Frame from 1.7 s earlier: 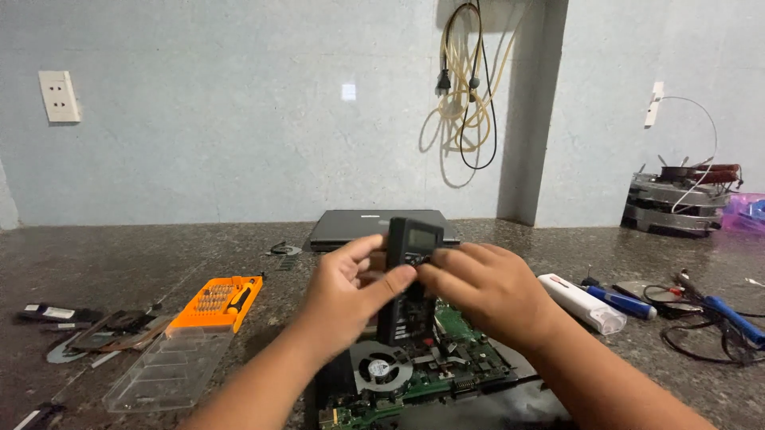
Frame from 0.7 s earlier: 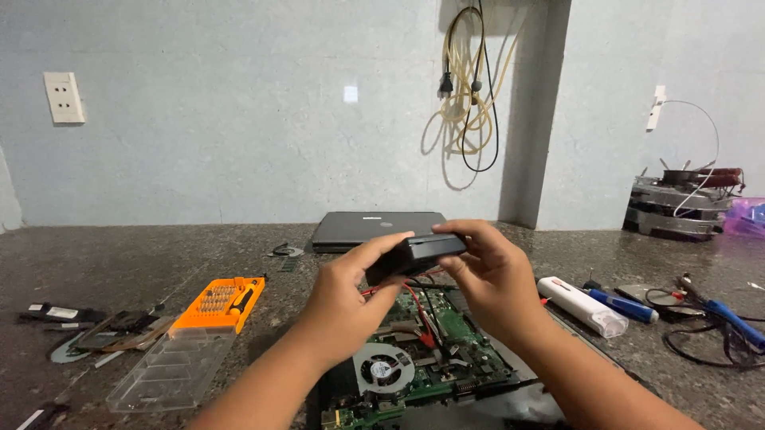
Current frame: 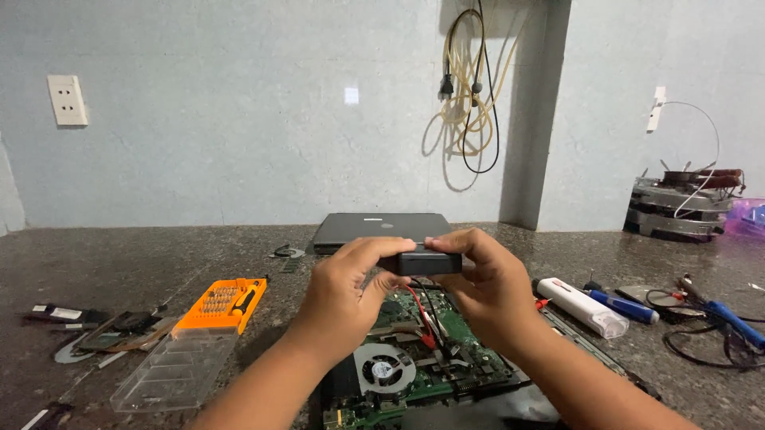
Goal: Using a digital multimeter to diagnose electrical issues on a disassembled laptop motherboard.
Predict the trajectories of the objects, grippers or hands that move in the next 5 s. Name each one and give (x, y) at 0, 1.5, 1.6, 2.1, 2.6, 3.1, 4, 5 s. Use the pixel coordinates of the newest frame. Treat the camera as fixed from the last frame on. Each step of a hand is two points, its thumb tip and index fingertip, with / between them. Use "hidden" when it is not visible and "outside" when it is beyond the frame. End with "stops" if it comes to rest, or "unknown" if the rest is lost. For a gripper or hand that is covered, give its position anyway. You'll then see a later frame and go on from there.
black digital multimeter: (422, 260) (392, 267) (401, 278) (419, 287) (418, 270) (398, 262) (421, 267) (390, 273)
left hand: (396, 276)/(410, 243) (370, 234)/(393, 253) (383, 245)/(424, 269) (398, 253)/(437, 300) (402, 265)/(410, 218) (366, 246)/(417, 255) (396, 268)/(429, 244) (362, 262)/(386, 285)
right hand: (432, 274)/(435, 253) (410, 284)/(412, 262) (414, 284)/(415, 260) (428, 277)/(441, 282) (431, 263)/(448, 281) (437, 261)/(421, 280) (432, 273)/(454, 297) (418, 275)/(434, 317)

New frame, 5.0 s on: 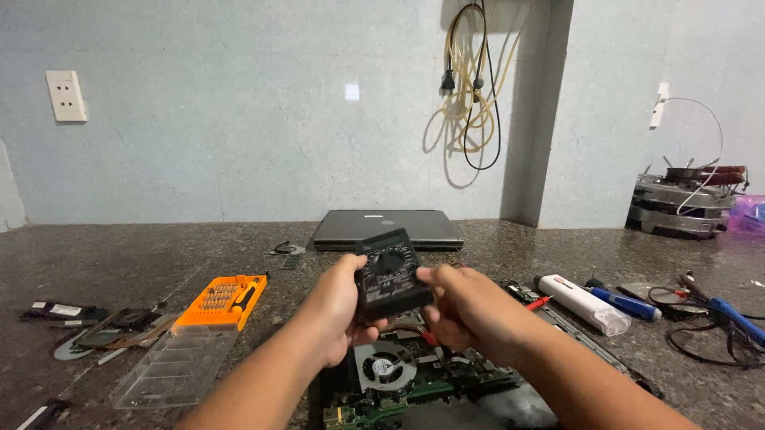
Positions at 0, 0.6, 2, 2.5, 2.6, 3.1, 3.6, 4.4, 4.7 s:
black digital multimeter: (391, 272) (399, 265) (288, 308) (277, 324) stops
red test lead: (412, 328) (412, 328) (395, 286) (441, 294) (439, 298) (373, 284) (356, 264) (334, 271) (389, 263)
black test lead: (439, 332) (439, 332) (407, 270) (432, 248) (417, 265) (386, 281) (358, 265) (357, 301) (365, 312)
left hand: (362, 261)/(387, 283) (399, 263)/(394, 281) (283, 298)/(263, 301) (441, 325)/(413, 222) (444, 315)/(416, 223) (367, 226)/(375, 266) (235, 181)/(267, 191) (321, 213)/(335, 187) (332, 223)/(350, 197)
right hand: (420, 274)/(436, 316) (433, 269)/(454, 304) (423, 308)/(432, 328) (438, 261)/(450, 291) (438, 265)/(442, 293) (385, 349)/(394, 238) (403, 284)/(391, 277) (341, 265)/(346, 259) (351, 285)/(354, 245)

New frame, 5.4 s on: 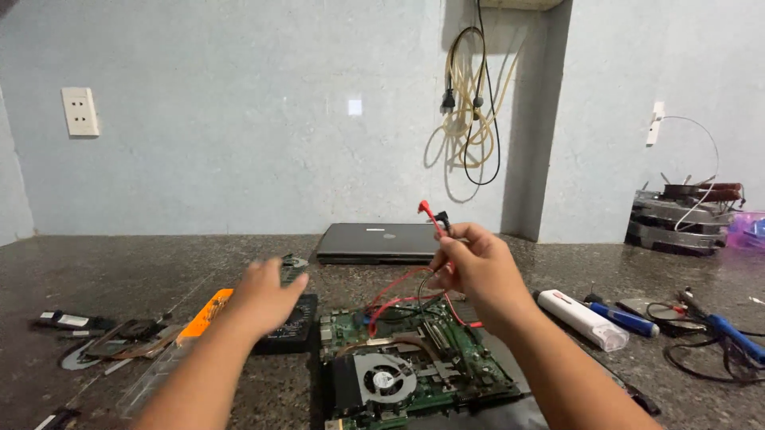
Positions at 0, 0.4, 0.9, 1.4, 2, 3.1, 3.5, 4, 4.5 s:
red test lead: (406, 277) (415, 281) (399, 241) (381, 255) (352, 316) (403, 267) (345, 241) (393, 254) (360, 277)
black test lead: (428, 284) (444, 286) (420, 247) (407, 256) (442, 309) (494, 332) stops
left hand: (311, 279)/(279, 266) (313, 304)/(285, 289) (419, 280)/(402, 239) (397, 257)/(417, 240) (190, 211)/(213, 227) (388, 266)/(386, 330) (295, 203)/(322, 182) (375, 275)/(372, 286) (366, 257)/(397, 293)
right hand: (443, 239)/(439, 240) (452, 243)/(452, 250) (413, 253)/(405, 277) (396, 260)/(381, 290) (469, 292)/(499, 308) (416, 251)/(413, 267) (384, 279)/(366, 273) (436, 245)/(415, 244) (400, 261)/(417, 271)

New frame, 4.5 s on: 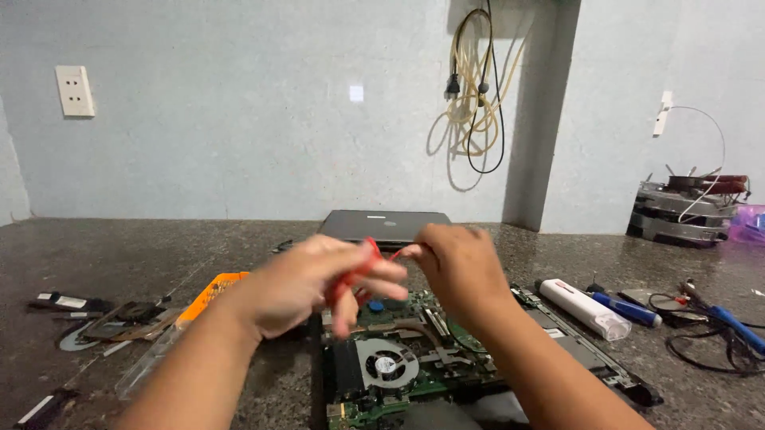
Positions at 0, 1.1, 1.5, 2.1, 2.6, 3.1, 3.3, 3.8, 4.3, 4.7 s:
red test lead: (365, 265) (360, 248) (334, 245) (280, 238) (307, 251) (288, 248) (275, 246) (290, 249) (297, 249) (299, 251)
black test lead: (469, 342) (469, 342) (469, 342) (469, 342) (469, 342) (469, 342) (469, 342) (503, 325) (515, 308) (513, 325)
left hand: (373, 244)/(403, 281) (323, 214)/(333, 248) (276, 210)/(298, 237) (219, 199)/(254, 213) (276, 202)/(289, 222) (258, 198)/(285, 222) (245, 198)/(273, 223) (267, 204)/(289, 229) (270, 202)/(296, 230) (274, 203)/(301, 232)
right hand: (406, 249)/(422, 259) (417, 262)/(423, 245) (408, 279)/(407, 265) (487, 278)/(499, 277) (487, 295)/(480, 283) (547, 302)/(562, 310) (525, 297)/(536, 306) (505, 304)/(512, 309) (529, 267)/(529, 258) (521, 302)/(537, 303)

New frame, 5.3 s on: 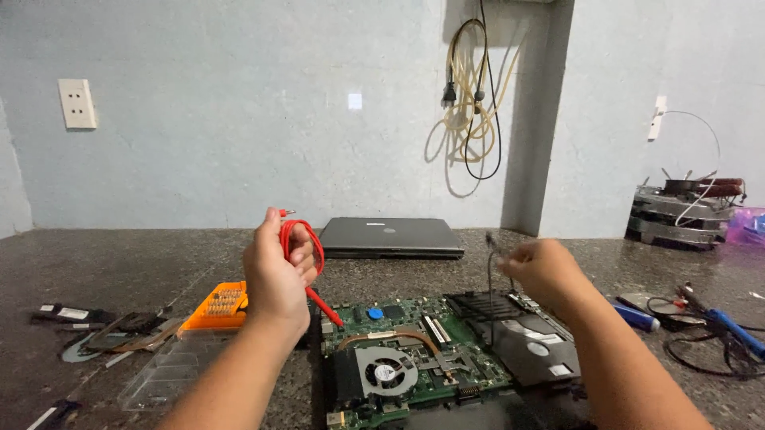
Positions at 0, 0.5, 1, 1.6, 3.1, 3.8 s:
red test lead: (305, 258) (342, 268) (346, 257) (340, 265) (334, 257) (383, 246)
black test lead: (497, 293) (491, 299) (413, 301) (416, 286) (431, 285) (465, 198)
left hand: (274, 209)/(310, 239) (352, 229)/(364, 253) (387, 240)/(373, 262) (322, 216)/(355, 249) (283, 201)/(305, 222) (397, 245)/(410, 254)
right hand: (506, 264)/(510, 270) (460, 235)/(447, 223) (396, 270)/(410, 213) (449, 206)/(450, 183) (421, 280)/(421, 294) (506, 195)/(481, 187)

